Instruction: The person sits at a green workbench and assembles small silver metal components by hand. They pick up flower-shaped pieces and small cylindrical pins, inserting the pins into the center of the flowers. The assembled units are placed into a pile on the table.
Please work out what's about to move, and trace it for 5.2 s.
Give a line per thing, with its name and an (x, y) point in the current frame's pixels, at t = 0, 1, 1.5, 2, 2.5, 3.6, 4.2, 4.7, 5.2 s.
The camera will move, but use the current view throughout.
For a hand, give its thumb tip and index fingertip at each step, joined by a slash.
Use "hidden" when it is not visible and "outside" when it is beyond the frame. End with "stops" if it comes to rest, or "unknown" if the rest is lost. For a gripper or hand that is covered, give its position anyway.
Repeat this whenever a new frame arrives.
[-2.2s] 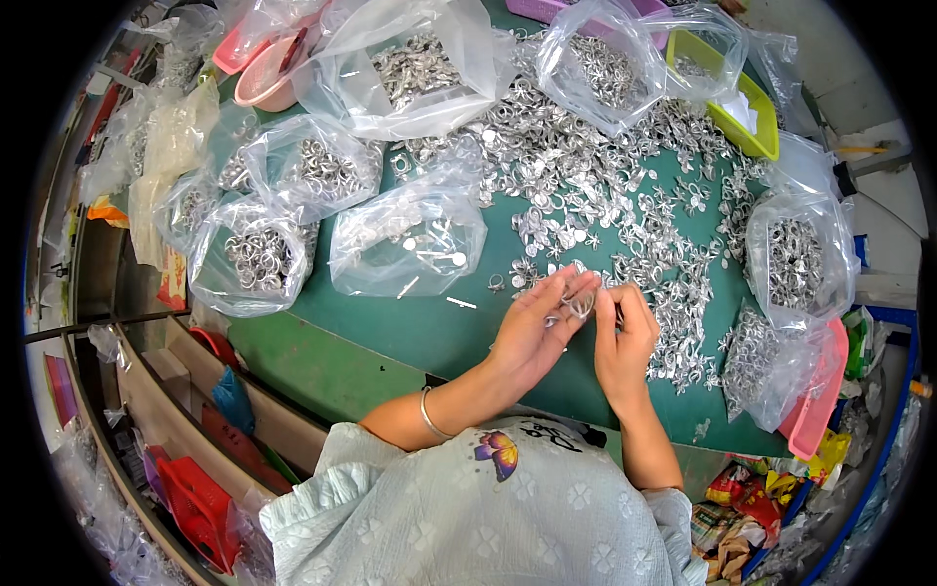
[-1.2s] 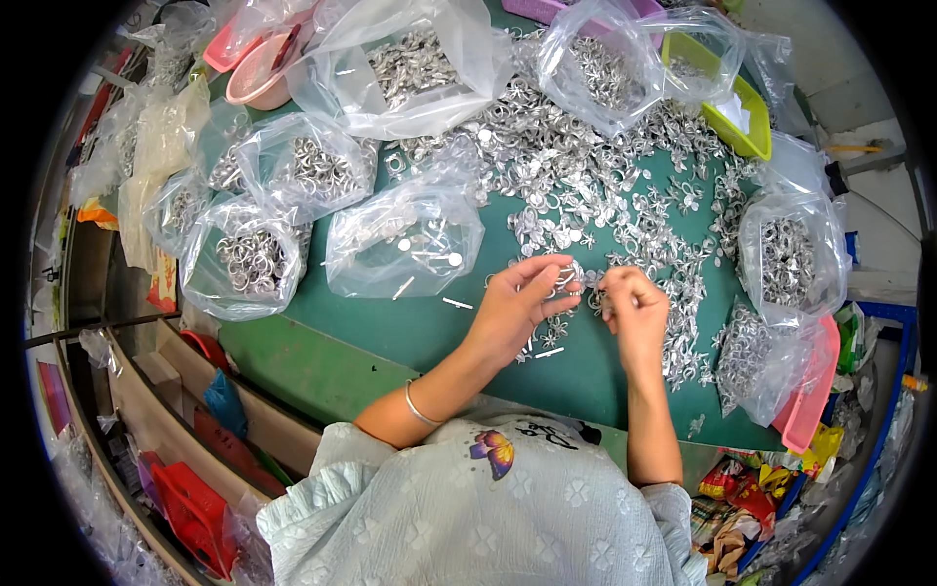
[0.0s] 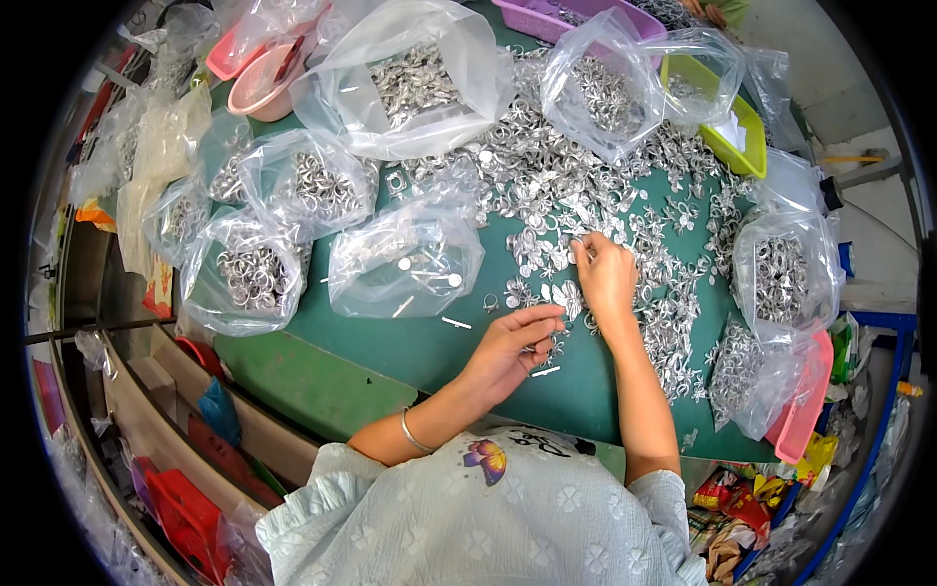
bunch of silver metal rings: (530, 347) (540, 348) (567, 347) (585, 316) (580, 314) hidden (573, 315) (580, 323) (569, 322)
small cluster of silver rings: (647, 272) (659, 292) (651, 302) (623, 332) (635, 325) (655, 253) (660, 295) (647, 329) (641, 334)
left hand: (549, 325)/(560, 310) (560, 326)/(570, 311) (586, 324)/(596, 313) (612, 318)/(610, 310) (609, 317)/(604, 314) (591, 324)/(594, 329) (606, 315)/(610, 294) (608, 320)/(608, 311) (607, 339)/(608, 332)
right hand: (580, 241)/(592, 246) (672, 267)/(661, 273) (664, 285)/(642, 280) (631, 309)/(610, 297) (639, 309)/(625, 306) (645, 249)/(656, 240) (671, 279)/(657, 282) (633, 322)/(626, 319) (651, 321)/(630, 323)

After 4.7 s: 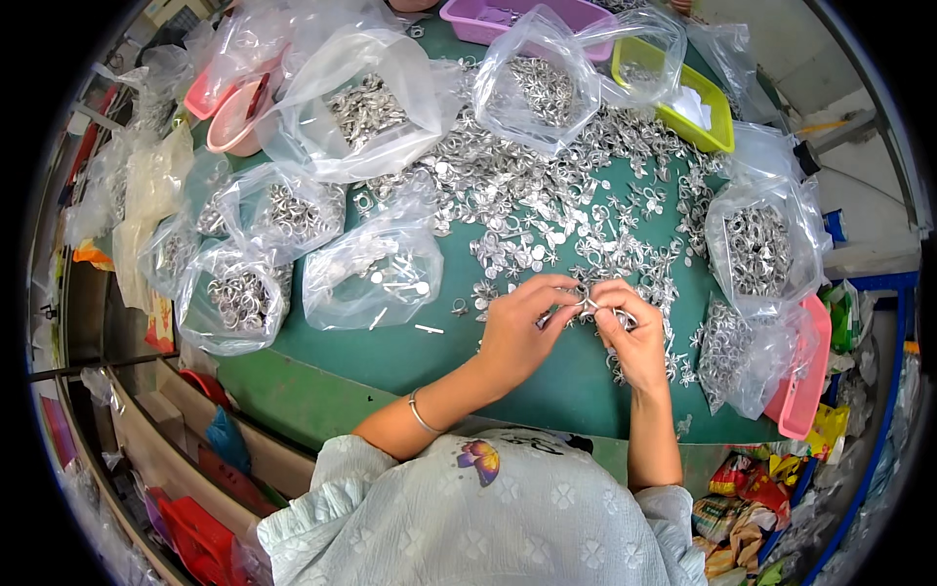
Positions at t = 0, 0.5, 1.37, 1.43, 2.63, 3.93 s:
bunch of silver metal rings: (546, 316) (533, 316) (532, 313) (532, 313) (520, 320) (523, 348)
small cluster of silver rings: (615, 315) (607, 321) (599, 325) (599, 325) (597, 333) (592, 351)
left hand: (574, 310)/(573, 302) (572, 328)/(573, 322) (572, 322)/(574, 321) (568, 324)/(570, 323) (561, 327)/(563, 320) (559, 350)/(550, 349)
right hand: (599, 310)/(593, 307) (616, 306)/(596, 310) (597, 321)/(585, 322) (594, 321)/(583, 324) (589, 326)/(577, 329) (588, 346)/(575, 342)

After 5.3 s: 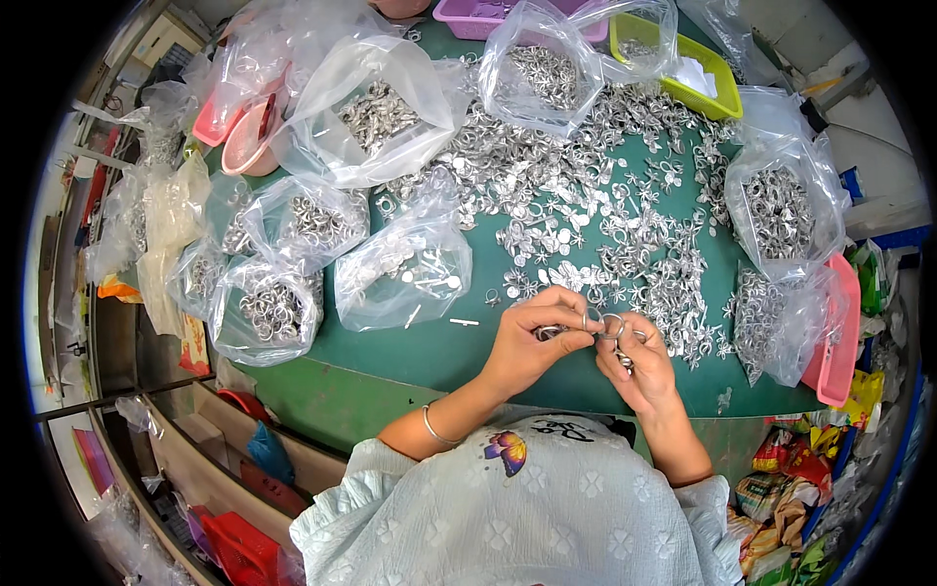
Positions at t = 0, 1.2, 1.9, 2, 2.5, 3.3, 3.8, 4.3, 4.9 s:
bunch of silver metal rings: (548, 333) hidden hidden hidden hidden (542, 322) (560, 342) (565, 332) (566, 343)
small cluster of silver rings: (619, 344) (619, 357) (614, 350) (612, 351) (592, 364) (625, 344) (659, 329) (676, 316) (696, 299)
left hand: (588, 341)/(595, 324) (580, 361)/(580, 351) (570, 351)/(572, 338) (574, 350)/(571, 341) (570, 369)/(567, 363) (576, 321)/(579, 329) (570, 310)/(575, 332) (570, 301)/(600, 299) (569, 314)/(596, 310)
right hand: (631, 325)/(610, 332) (592, 361)/(606, 339) (597, 345)/(602, 336) (598, 347)/(601, 338) (601, 363)/(596, 360) (622, 314)/(613, 324) (639, 316)/(639, 313) (653, 274)/(657, 262) (677, 284)/(671, 291)

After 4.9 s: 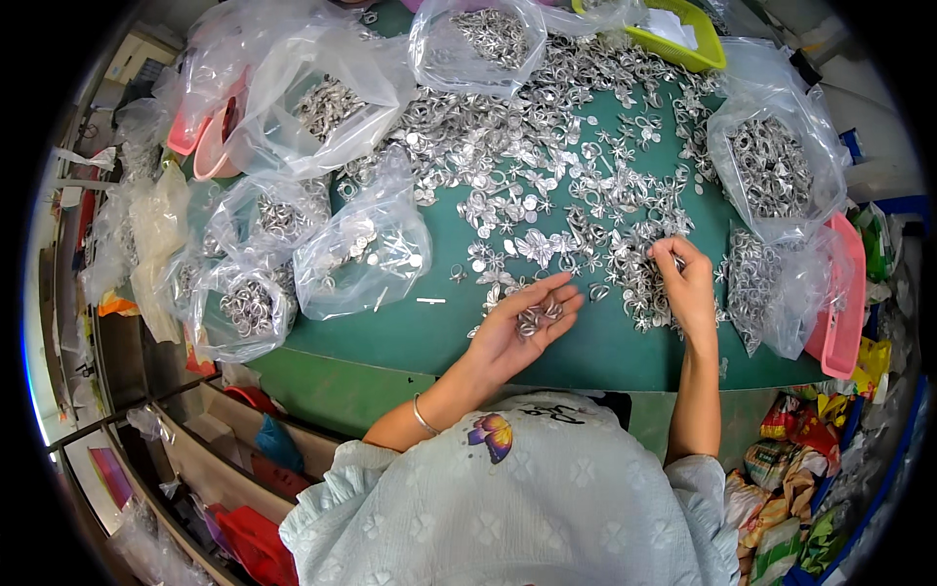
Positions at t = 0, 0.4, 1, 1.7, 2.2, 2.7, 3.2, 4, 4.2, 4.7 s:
bunch of silver metal rings: (537, 318) (534, 318) (536, 330) (581, 308) (543, 326) (554, 334) (545, 322) (568, 315) (566, 313) (567, 333)
small cluster of silver rings: (679, 265) (647, 302) (638, 314) (684, 328) (580, 285) (650, 246) (696, 273) (638, 322) (646, 327) (642, 263)
left hand: (538, 287)/(568, 281) (541, 305)/(573, 275) (547, 318)/(573, 291) (586, 301)/(591, 303) (558, 286)/(570, 310) (576, 300)/(592, 294) (578, 313)/(587, 298) (574, 280)/(586, 297) (569, 276)/(583, 295) (574, 296)/(587, 317)
right hand: (657, 249)/(652, 258) (629, 285)/(628, 263) (606, 304)/(602, 297) (688, 298)/(681, 287) (571, 276)/(573, 271) (641, 241)/(647, 238) (672, 257)/(670, 252) (612, 314)/(609, 307) (641, 297)/(629, 299) (635, 260)/(640, 247)

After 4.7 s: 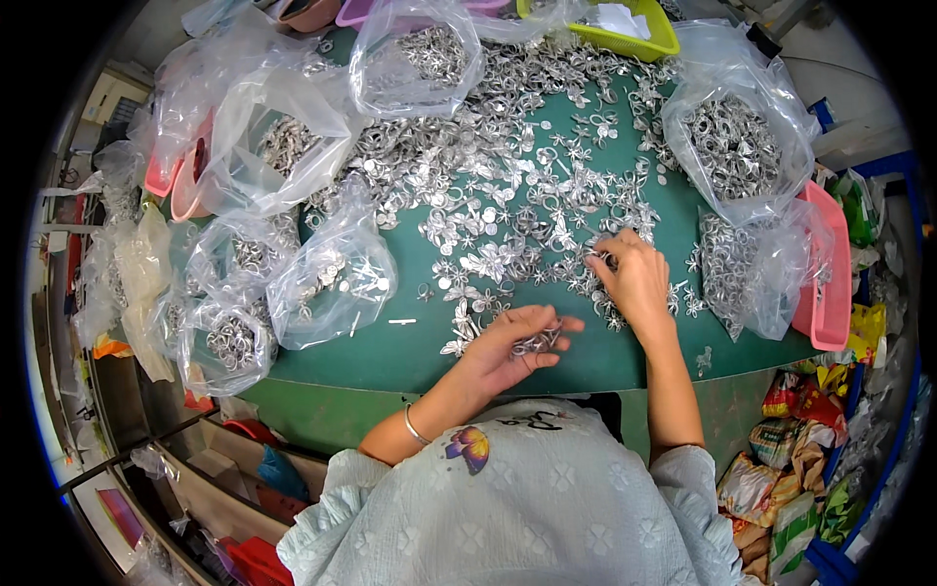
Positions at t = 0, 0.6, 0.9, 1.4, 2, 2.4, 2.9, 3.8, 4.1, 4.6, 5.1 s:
bunch of silver metal rings: (537, 340) (525, 341) (523, 340) (520, 336) (541, 341) (548, 331) (527, 338) (525, 352) (520, 357) (519, 351) (520, 360)
small cluster of silver rings: (609, 261) (665, 267) (651, 271) (629, 278) (631, 269) (619, 291) (611, 240) (627, 247) (641, 247) (599, 248) (600, 260)
left hand: (540, 303)/(556, 322) (546, 308)/(557, 321) (541, 306)/(552, 318) (539, 302)/(553, 307) (554, 312)/(575, 317) (548, 299)/(568, 307) (533, 306)/(547, 312) (535, 334)/(551, 325) (536, 335)/(547, 331) (535, 328)/(546, 320) (539, 333)/(551, 331)
right hand: (602, 259)/(605, 245) (639, 255)/(640, 263) (644, 248)/(638, 264) (624, 277)/(630, 267) (618, 264)/(633, 258) (590, 283)/(588, 273) (578, 238)/(583, 232) (598, 235)/(599, 227) (612, 234)/(611, 232) (584, 242)/(588, 226) (548, 256)/(550, 241)

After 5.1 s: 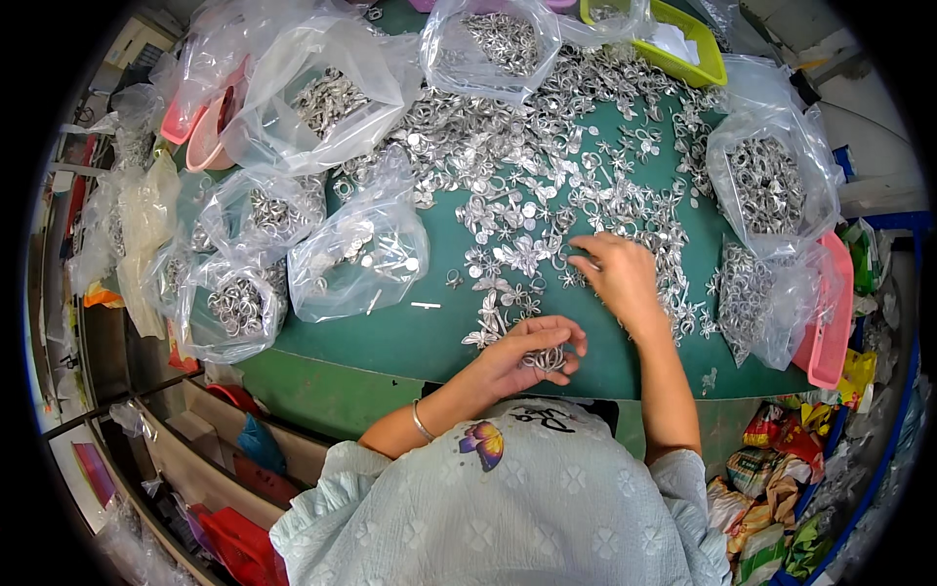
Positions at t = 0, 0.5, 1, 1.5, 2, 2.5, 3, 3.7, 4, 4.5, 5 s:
bunch of silver metal rings: (545, 357) (539, 352) (554, 313) outside (540, 216) (529, 324) (442, 349) (417, 361) (378, 356) (253, 213) hidden
small cluster of silver rings: (630, 270) (630, 283) (619, 303) (643, 271) (650, 276) (627, 301) (586, 290) (274, 327) hidden hidden hidden
left hand: (567, 334)/(577, 332) (563, 331)/(572, 326) (581, 302)/(587, 282) outside (556, 160)/(577, 155) (533, 291)/(551, 287) (441, 318)/(455, 303) (398, 332)/(415, 317) (351, 327)/(372, 309) (206, 209)/(221, 195) (495, 310)/(509, 280)
right hand: (580, 258)/(584, 244) (619, 246)/(604, 259) (592, 299)/(585, 292) (618, 257)/(608, 256) (677, 253)/(656, 236) (639, 268)/(628, 273) (588, 253)/(577, 269) (263, 304)/(262, 294) (461, 256)/(449, 254) (566, 280)/(554, 273) (586, 297)/(594, 271)

